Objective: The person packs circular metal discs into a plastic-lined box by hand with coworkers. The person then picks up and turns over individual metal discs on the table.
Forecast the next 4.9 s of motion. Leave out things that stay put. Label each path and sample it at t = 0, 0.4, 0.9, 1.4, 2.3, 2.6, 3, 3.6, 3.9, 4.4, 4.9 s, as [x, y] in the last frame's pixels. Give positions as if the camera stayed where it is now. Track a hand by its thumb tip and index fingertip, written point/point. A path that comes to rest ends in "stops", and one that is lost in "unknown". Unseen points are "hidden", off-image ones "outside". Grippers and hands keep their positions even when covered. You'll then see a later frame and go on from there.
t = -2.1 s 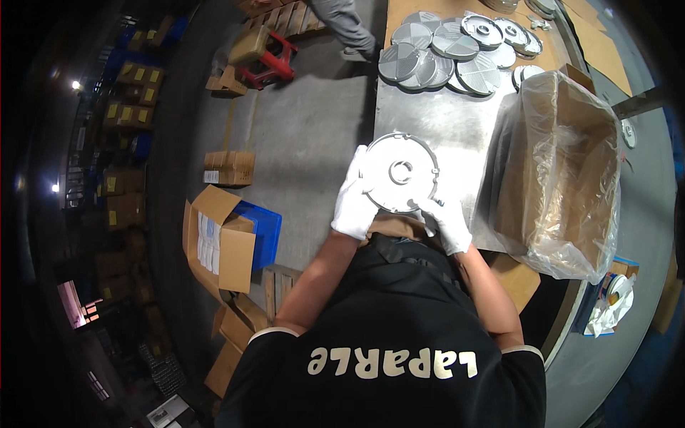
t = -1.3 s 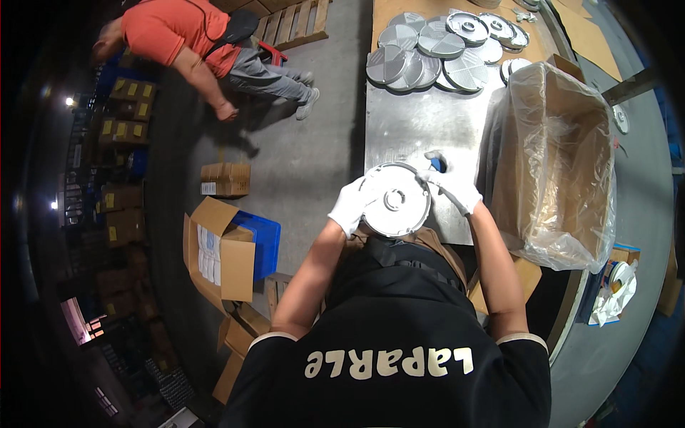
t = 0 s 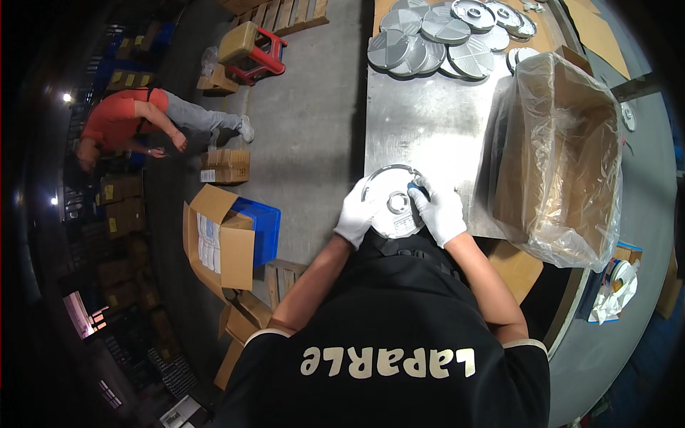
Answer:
round silver metal disc: [397, 201] [398, 202] [400, 207] [402, 210] [403, 211] [406, 213] [405, 209] [405, 208] [404, 209] [403, 209] [400, 200]
small blue hand tool: [414, 186] [410, 182] [412, 185] [417, 190] [416, 190] [410, 194] [408, 187] [407, 188] [404, 187] [405, 189] [411, 173]
left hand: [382, 201]/[378, 176] [386, 201]/[381, 175] [388, 207]/[384, 179] [391, 211]/[388, 180] [393, 213]/[395, 180] [398, 213]/[402, 181] [400, 212]/[402, 180] [399, 209]/[401, 181] [398, 210]/[399, 180] [395, 212]/[396, 179] [391, 200]/[390, 173]
right hand: [414, 191]/[420, 180] [413, 188]/[418, 180] [410, 195]/[417, 193] [415, 197]/[422, 196] [414, 195]/[421, 191] [412, 195]/[416, 193] [407, 190]/[413, 192] [409, 192]/[414, 189] [406, 191]/[413, 186] [406, 188]/[411, 183] [414, 175]/[417, 175]

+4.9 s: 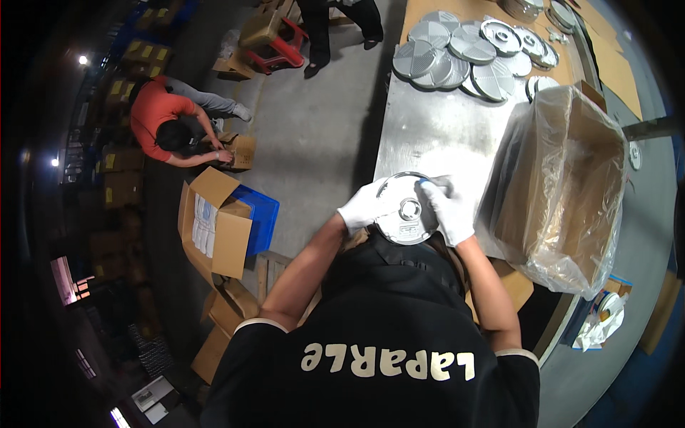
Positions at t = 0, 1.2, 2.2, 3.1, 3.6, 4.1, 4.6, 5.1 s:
round silver metal disc: [409, 208] [422, 159] [423, 161] [416, 166] [454, 198] [473, 215] [501, 218] [439, 183]
small blue hand tool: [423, 183] [464, 203] hidden hidden hidden hidden hidden hidden
left hand: [401, 207]/[402, 181] [423, 154]/[421, 149] [428, 176]/[435, 167] [383, 177]/[376, 147] [407, 174]/[403, 158] [417, 187]/[414, 179] [430, 192]/[430, 185] [420, 181]/[425, 176]
right hand: [426, 186]/[428, 186] [462, 203]/[460, 195] [454, 196]/[453, 198] [423, 177]/[423, 180] [456, 217]/[455, 213] [476, 246]/[477, 240] [503, 252]/[504, 253] [460, 202]/[454, 213]

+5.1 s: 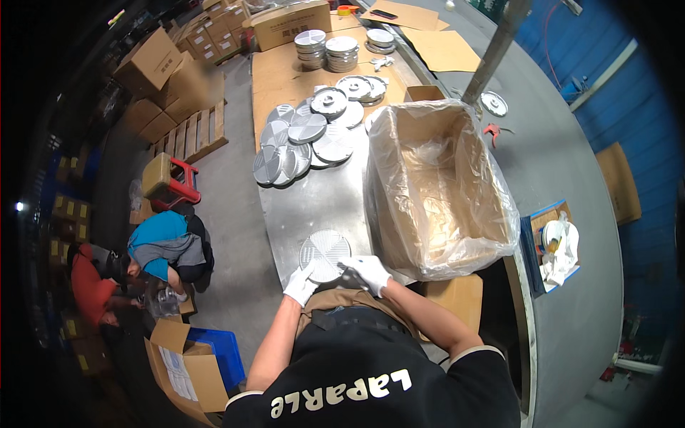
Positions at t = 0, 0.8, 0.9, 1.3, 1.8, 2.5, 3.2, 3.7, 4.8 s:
round silver metal disc: [325, 256] [322, 258] [320, 259] [331, 256] [330, 257] [349, 248] [437, 186] [444, 194] [444, 194]
plastic-lined cardboard box: [441, 188] [440, 187] [442, 191] [491, 196] [546, 127] [509, 137] stops
left hand: [313, 261]/[318, 255] [312, 263]/[314, 255] [311, 263]/[312, 256] [320, 260]/[322, 252] [319, 263]/[321, 256] [337, 254]/[338, 248] [314, 251]/[320, 252] [276, 297]/[283, 296] [275, 307]/[281, 308]
right hand: [343, 261]/[345, 272] [455, 258]/[455, 260] [462, 266]/[463, 269] [494, 292]/[491, 292] [542, 171]/[540, 173] [462, 219]/[460, 226] [454, 193]/[445, 195] [442, 225]/[440, 216] [385, 243]/[385, 244]

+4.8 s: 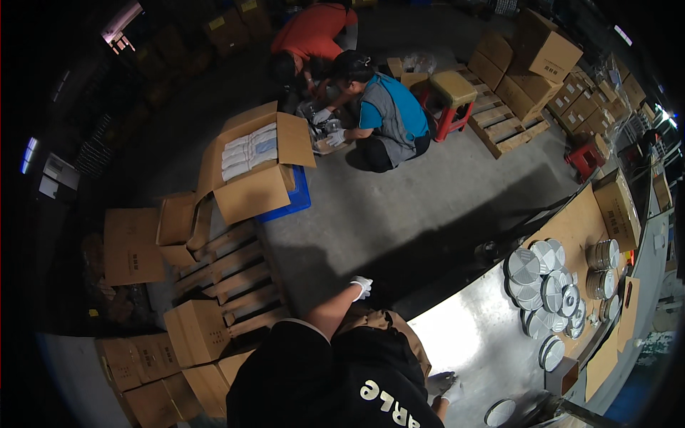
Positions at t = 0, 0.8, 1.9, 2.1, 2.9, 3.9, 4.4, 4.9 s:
round silver metal disc: [523, 265] [523, 265] [521, 266] [520, 267] [486, 312] [465, 363] [463, 365] [456, 361]
left hand: [373, 279]/[373, 285] [375, 283]/[373, 287] [470, 278]/[467, 278] [503, 262]/[495, 257] [469, 303]/[474, 295] [454, 344]/[459, 336] [452, 344]/[459, 338] [444, 338]/[451, 334]
right hand: [458, 376]/[455, 375] [464, 372]/[458, 369] [525, 273]/[532, 275] [523, 279]/[531, 282] [492, 327]/[486, 325] [471, 377]/[463, 384] [471, 382]/[460, 385] [468, 379]/[458, 383]

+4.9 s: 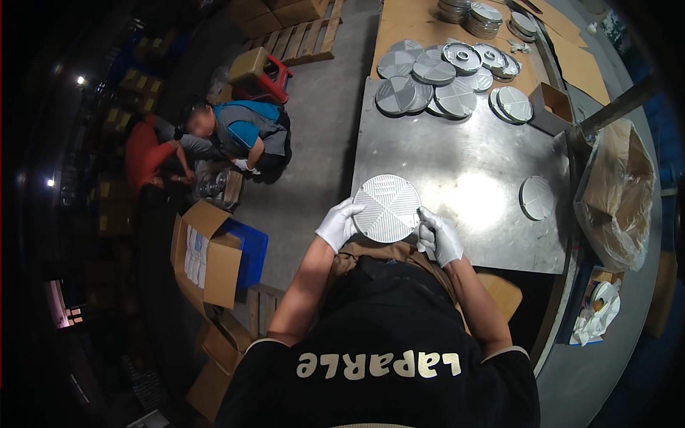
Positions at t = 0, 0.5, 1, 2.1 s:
left hand: [360, 206]/[369, 196] [357, 208]/[363, 195] [353, 210]/[361, 197] [359, 228]/[365, 211]
right hand: [424, 209]/[421, 222] [415, 219]/[409, 222] [418, 217]/[412, 223] [408, 231]/[410, 220]

